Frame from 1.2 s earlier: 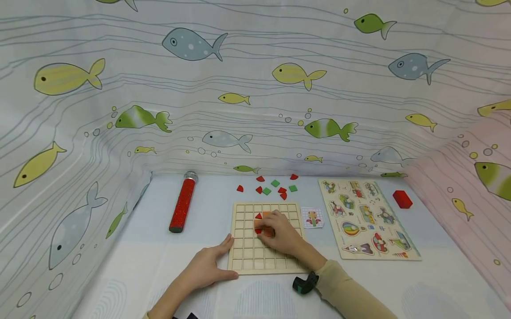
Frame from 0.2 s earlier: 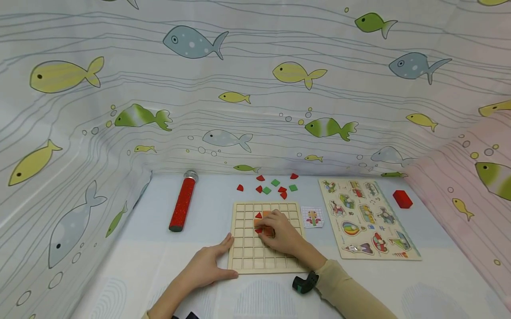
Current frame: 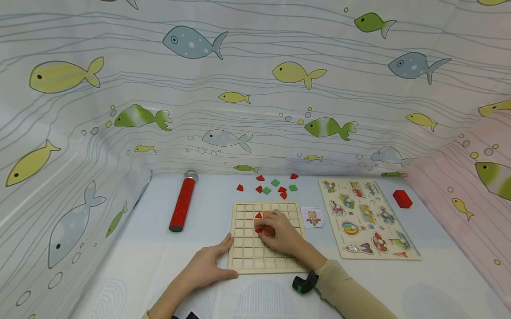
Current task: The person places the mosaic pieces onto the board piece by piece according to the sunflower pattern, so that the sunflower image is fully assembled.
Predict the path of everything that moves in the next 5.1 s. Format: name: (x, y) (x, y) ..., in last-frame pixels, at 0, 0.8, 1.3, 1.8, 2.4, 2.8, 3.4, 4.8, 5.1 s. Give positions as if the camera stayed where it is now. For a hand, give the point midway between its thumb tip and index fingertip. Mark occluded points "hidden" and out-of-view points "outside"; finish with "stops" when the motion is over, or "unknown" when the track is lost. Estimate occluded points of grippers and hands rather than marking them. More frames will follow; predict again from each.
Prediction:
green square mosaic tile: (267, 191) (267, 191) (267, 191) (267, 191) (267, 191) (267, 191) (267, 190) (275, 232) (271, 240)
right hand: (252, 232) (261, 231) (266, 219) (276, 206) (272, 189) (263, 189) (262, 191) (271, 234) (266, 243)

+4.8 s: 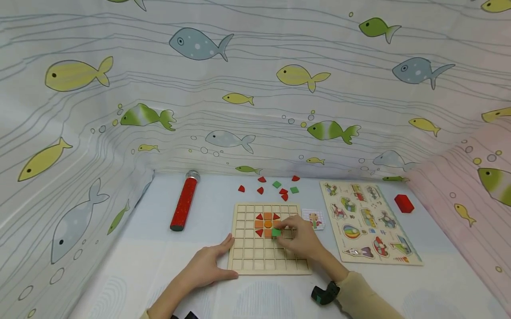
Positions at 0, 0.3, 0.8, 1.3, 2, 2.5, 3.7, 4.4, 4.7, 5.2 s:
green square mosaic tile: (276, 233) (271, 241) stops
right hand: (272, 235) (267, 244) (266, 248) (266, 247) (265, 246) (277, 220) (289, 190) stops

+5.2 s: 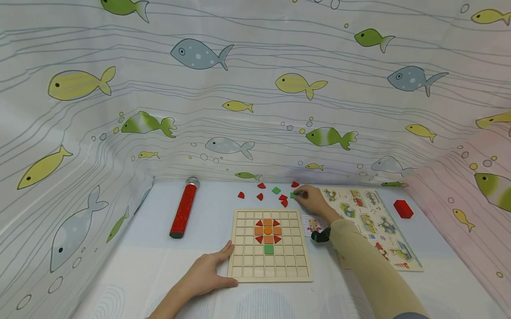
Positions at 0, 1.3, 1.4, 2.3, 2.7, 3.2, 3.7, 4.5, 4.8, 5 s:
green square mosaic tile: (294, 195) (284, 226) (282, 233) (271, 264) (269, 264) (269, 262) stops
right hand: (290, 196) (280, 230) (279, 237) (267, 269) (266, 269) (265, 268) (265, 265) (267, 265) (267, 265) (267, 261)

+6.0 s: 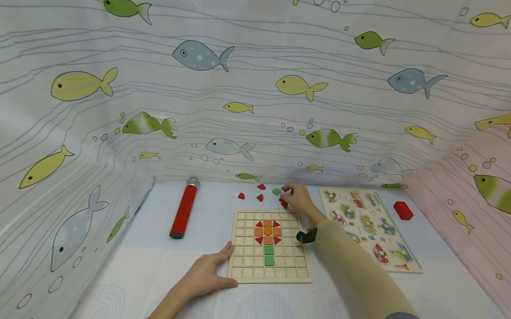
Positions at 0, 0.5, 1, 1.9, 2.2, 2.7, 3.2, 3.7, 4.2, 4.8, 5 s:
green square mosaic tile: (276, 191) (276, 191) (276, 191) (282, 194) (283, 206) (273, 244) (272, 272) (271, 275) (270, 273) stops
right hand: (276, 194) (273, 193) (273, 193) (278, 196) (280, 209) (272, 247) (270, 277) stops

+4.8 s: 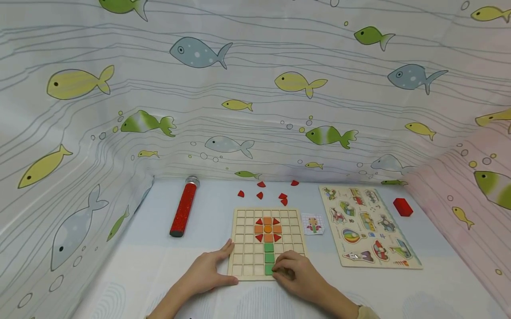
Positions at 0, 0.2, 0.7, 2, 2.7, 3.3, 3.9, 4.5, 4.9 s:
right hand: (268, 276) (268, 276) (268, 277) (277, 233) (291, 194) (294, 191) (281, 195) (279, 196) (284, 199)

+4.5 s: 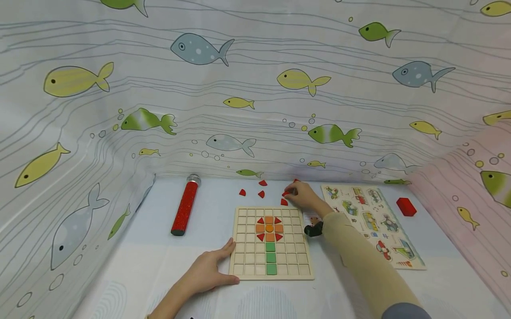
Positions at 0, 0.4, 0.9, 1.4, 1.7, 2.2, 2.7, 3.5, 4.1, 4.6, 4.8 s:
red wedge-shaped mosaic piece: (286, 194) (291, 197) (288, 223) (285, 244) (286, 246) (286, 249) (287, 246) (281, 246) stops
right hand: (280, 195) (286, 198) (283, 225) (279, 248) (280, 249) (280, 250) (281, 249) (275, 248) stops

